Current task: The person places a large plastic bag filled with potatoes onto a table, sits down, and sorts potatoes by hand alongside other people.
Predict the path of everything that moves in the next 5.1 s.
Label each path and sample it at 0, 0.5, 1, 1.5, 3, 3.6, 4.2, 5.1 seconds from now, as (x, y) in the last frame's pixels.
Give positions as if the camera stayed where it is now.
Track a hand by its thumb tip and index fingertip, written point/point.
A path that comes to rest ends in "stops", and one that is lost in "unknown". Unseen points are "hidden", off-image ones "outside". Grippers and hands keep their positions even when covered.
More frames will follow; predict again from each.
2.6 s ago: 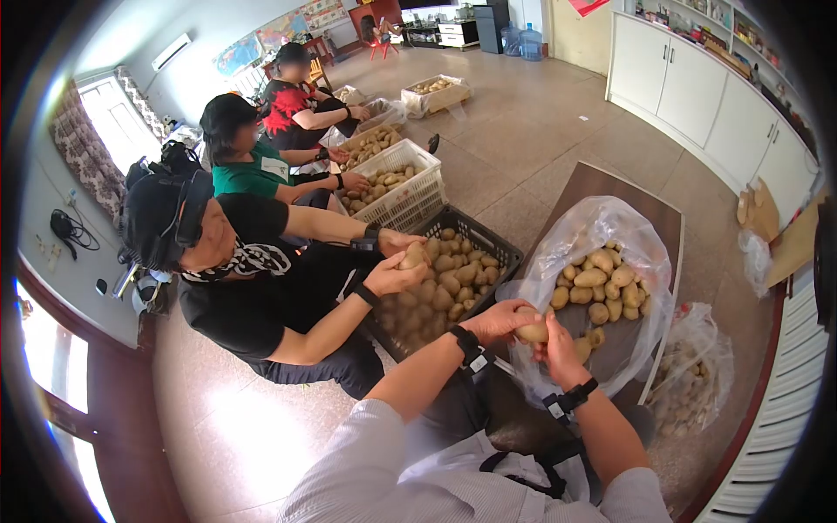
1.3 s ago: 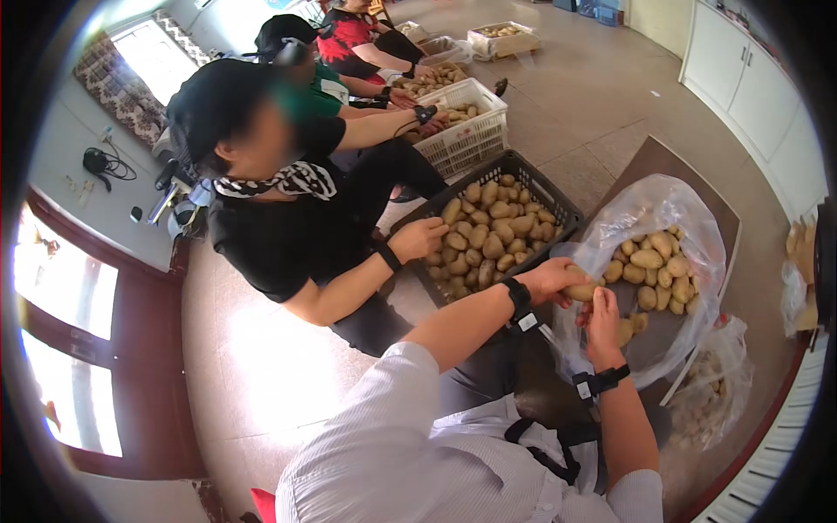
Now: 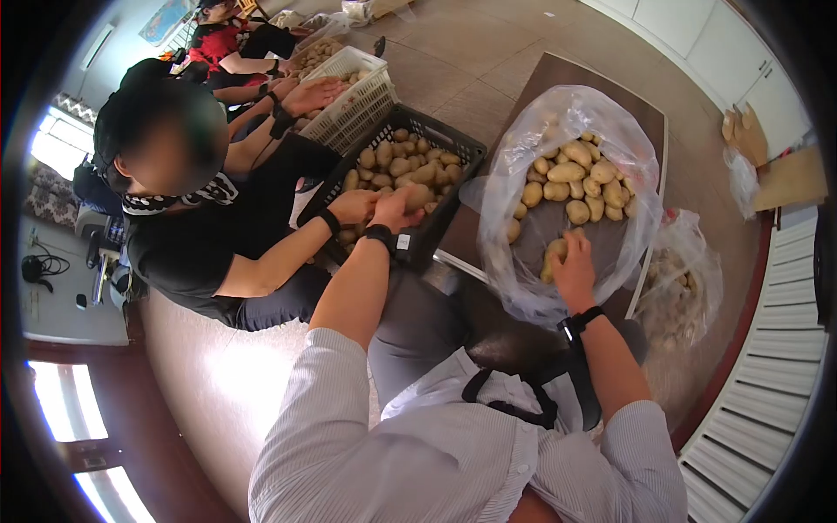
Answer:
oblong yellow potato: (416, 196) (408, 199) (404, 193) (388, 186) hidden hidden hidden hidden
knobby yellow potato: (555, 252) (560, 254) (560, 252) (565, 247) (546, 246) (547, 245) (557, 242) (496, 211)
left hand: (413, 180)/(415, 181) (400, 182)/(403, 186) (393, 177)/(399, 181) (405, 192)/(390, 175) (418, 179)/(427, 172) (452, 176)/(460, 174) (478, 189)/(482, 189) (504, 190)/(501, 201)
right hand: (555, 251)/(568, 232) (547, 264)/(562, 242) (548, 264)/(563, 242) (554, 261)/(567, 239) (547, 272)/(546, 240) (543, 266)/(551, 235) (550, 255)/(565, 229) (494, 234)/(510, 200)

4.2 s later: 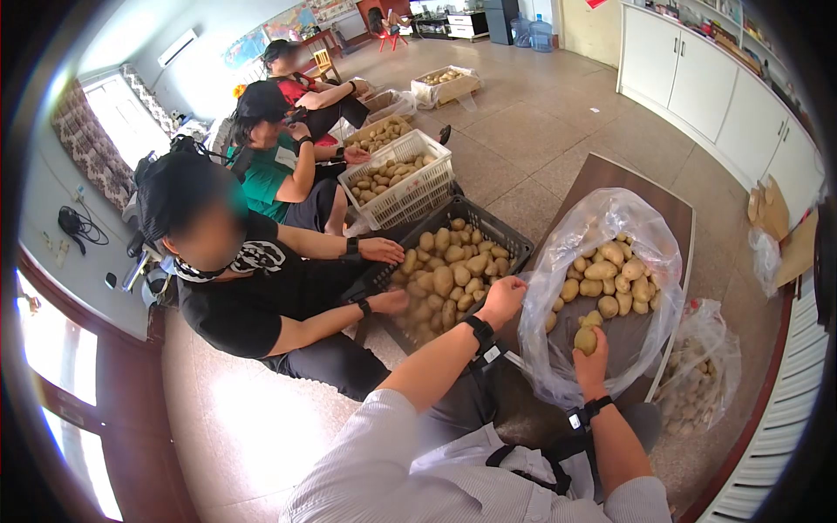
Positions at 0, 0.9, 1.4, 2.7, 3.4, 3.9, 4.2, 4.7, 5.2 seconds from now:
knobby yellow potato: (586, 336) (537, 308) (487, 281) hidden hidden hidden hidden hidden hidden
small oval potato: (608, 307) (608, 307) (608, 307) (608, 307) (608, 307) (605, 306) (589, 314) (567, 337) (565, 340)
left hand: (522, 286)/(525, 286) (545, 290)/(541, 298) (484, 259)/(488, 263) (418, 300)/(415, 292) (482, 270)/(482, 271) (491, 272)/(492, 276) (493, 272)/(494, 276) (494, 273)/(497, 274) (504, 276)/(504, 281)
right hand: (579, 347)/(595, 324) (532, 328)/(549, 300) (566, 363)/(570, 365) (561, 362)/(564, 361) (609, 326)/(617, 308) (602, 318)/(610, 300) (592, 322)/(595, 307) (566, 347)/(576, 331) (564, 358)/(571, 342)

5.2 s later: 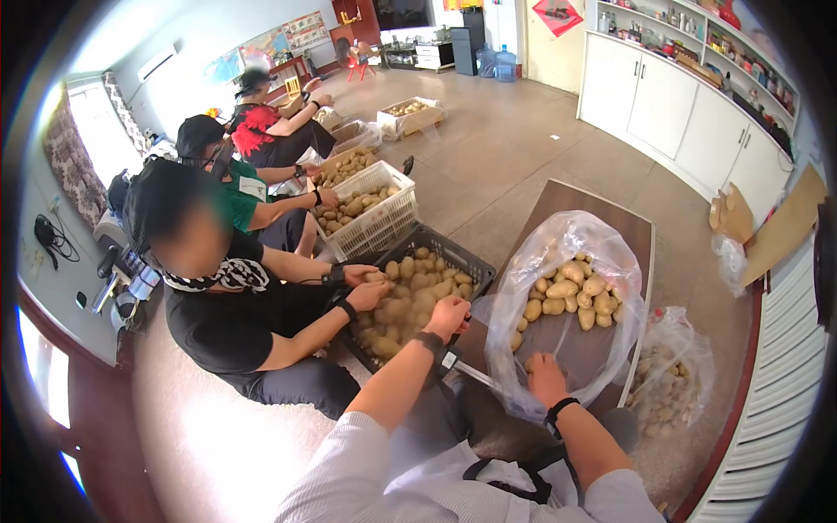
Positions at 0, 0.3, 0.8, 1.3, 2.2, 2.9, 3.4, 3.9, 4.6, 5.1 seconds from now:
small oval potato: (532, 356) (531, 358) (507, 327) (502, 331) hidden hidden hidden hidden hidden hidden
tapered yellow potato: (586, 318) (586, 318) (586, 318) (586, 318) (586, 318) (585, 313) (585, 299) (574, 335) (508, 342) (483, 316)
left hand: (468, 299)/(469, 304) (479, 308)/(478, 312) (499, 312)/(505, 325) (501, 314)/(506, 324) (423, 296)/(424, 304) (418, 296)/(418, 301) (450, 297)/(449, 298) (454, 302)/(452, 305) (505, 325)/(500, 324) (485, 303)/(486, 316)
right hand: (532, 373)/(537, 357) (530, 361)/(537, 345) (503, 323)/(513, 326) (490, 332)/(511, 326) (531, 368)/(538, 374) (579, 322)/(590, 304) (581, 310)/(585, 295) (564, 355)/(569, 347) (530, 332)/(527, 334) (529, 346)/(526, 350)

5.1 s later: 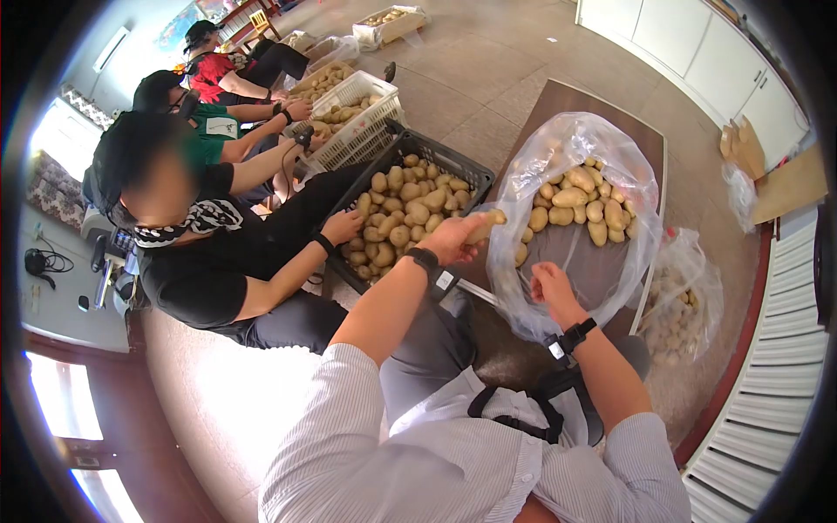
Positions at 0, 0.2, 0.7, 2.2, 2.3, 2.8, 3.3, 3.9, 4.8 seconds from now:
tapered yellow potato: (483, 226) (446, 216) (398, 217) hidden hidden hidden hidden hidden hidden
oval yellow potato: (519, 254) (519, 254) (519, 254) hidden hidden (526, 242) (550, 257) (581, 277) (581, 277)
small yellow potato: (526, 234) (526, 234) (526, 234) hidden hidden (540, 233) (559, 244) (582, 257) (582, 257)
left hand: (484, 213)/(486, 227) (445, 199)/(450, 217) (394, 205)/(404, 217) (452, 198)/(456, 203) (454, 198)/(458, 202) (456, 199)/(461, 204) stops
right hand: (536, 262)/(533, 266) (542, 280)/(540, 283) (547, 286)/(543, 292) (517, 258)/(524, 224) (514, 253)/(522, 220) (516, 260)/(523, 235) (561, 266)/(573, 251) (512, 288)/(506, 271) (546, 257)/(543, 235)

